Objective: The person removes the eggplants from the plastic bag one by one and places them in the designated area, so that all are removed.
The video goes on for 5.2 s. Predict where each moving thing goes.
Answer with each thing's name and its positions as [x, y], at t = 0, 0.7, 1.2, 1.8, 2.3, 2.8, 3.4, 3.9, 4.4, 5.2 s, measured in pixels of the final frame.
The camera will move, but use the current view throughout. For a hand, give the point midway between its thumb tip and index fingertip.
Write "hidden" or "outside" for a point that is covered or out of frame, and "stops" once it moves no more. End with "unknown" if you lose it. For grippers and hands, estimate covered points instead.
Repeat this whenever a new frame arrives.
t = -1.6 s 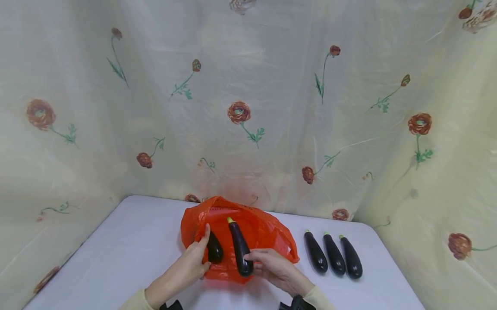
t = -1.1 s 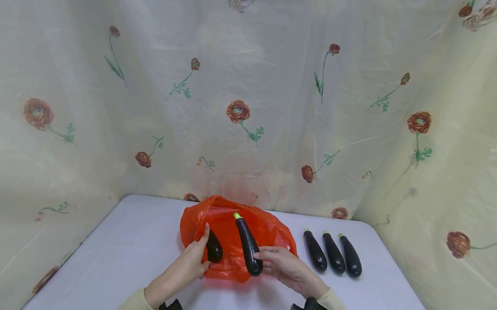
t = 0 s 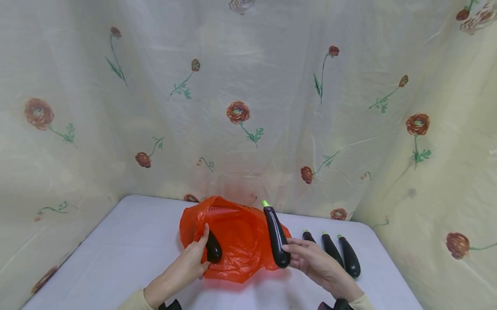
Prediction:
dark purple eggplant: [276, 236] [298, 234] [313, 235] [329, 236] [346, 239] [363, 241] [369, 248] [371, 255] [372, 261] [369, 262]
right hand: [285, 236] [306, 235] [322, 237] [334, 237] [347, 240] [362, 244] [371, 247] unknown

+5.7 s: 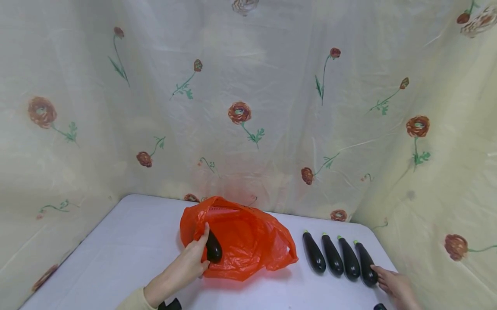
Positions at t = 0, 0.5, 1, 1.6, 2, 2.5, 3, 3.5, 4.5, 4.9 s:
right hand: [371, 262] [369, 260] [372, 257] [376, 251] [364, 239] [347, 230] [327, 223] [304, 221] [263, 224] [250, 223]

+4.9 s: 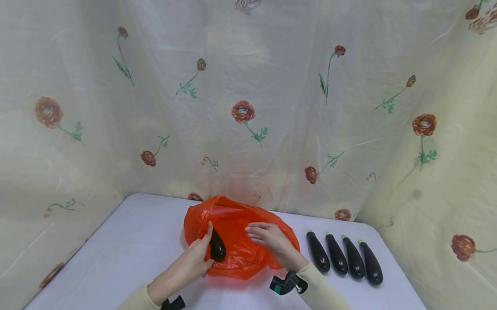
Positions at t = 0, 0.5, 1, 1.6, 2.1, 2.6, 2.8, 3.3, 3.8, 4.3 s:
dark purple eggplant: [217, 245] [217, 245] [217, 245] [217, 245] [217, 246] [217, 246] [217, 247] [218, 242] [219, 238] [226, 239]
right hand: [254, 222] [242, 223] [236, 226] [230, 227] [224, 231] [224, 233] [224, 234] [227, 233] [231, 228] [237, 231]

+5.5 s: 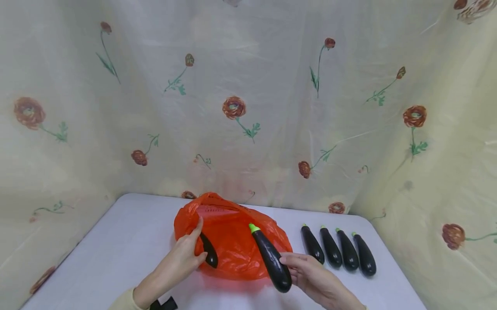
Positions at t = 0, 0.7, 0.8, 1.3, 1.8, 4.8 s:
dark purple eggplant: [271, 259] [288, 256] [291, 256] [305, 260] [321, 272] hidden
right hand: [280, 250] [296, 247] [298, 248] [311, 253] [325, 266] unknown

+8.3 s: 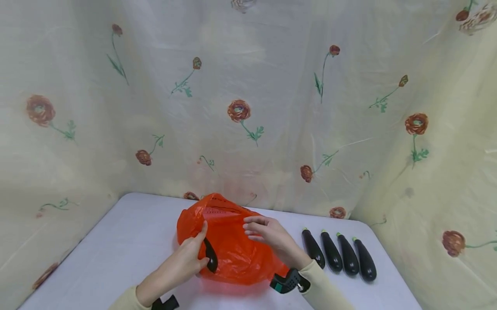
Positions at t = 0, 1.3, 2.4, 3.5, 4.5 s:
dark purple eggplant: [210, 255] [210, 255] [212, 258] [214, 247] [224, 245]
right hand: [251, 217] [225, 232] [217, 244] [223, 237] [235, 239]

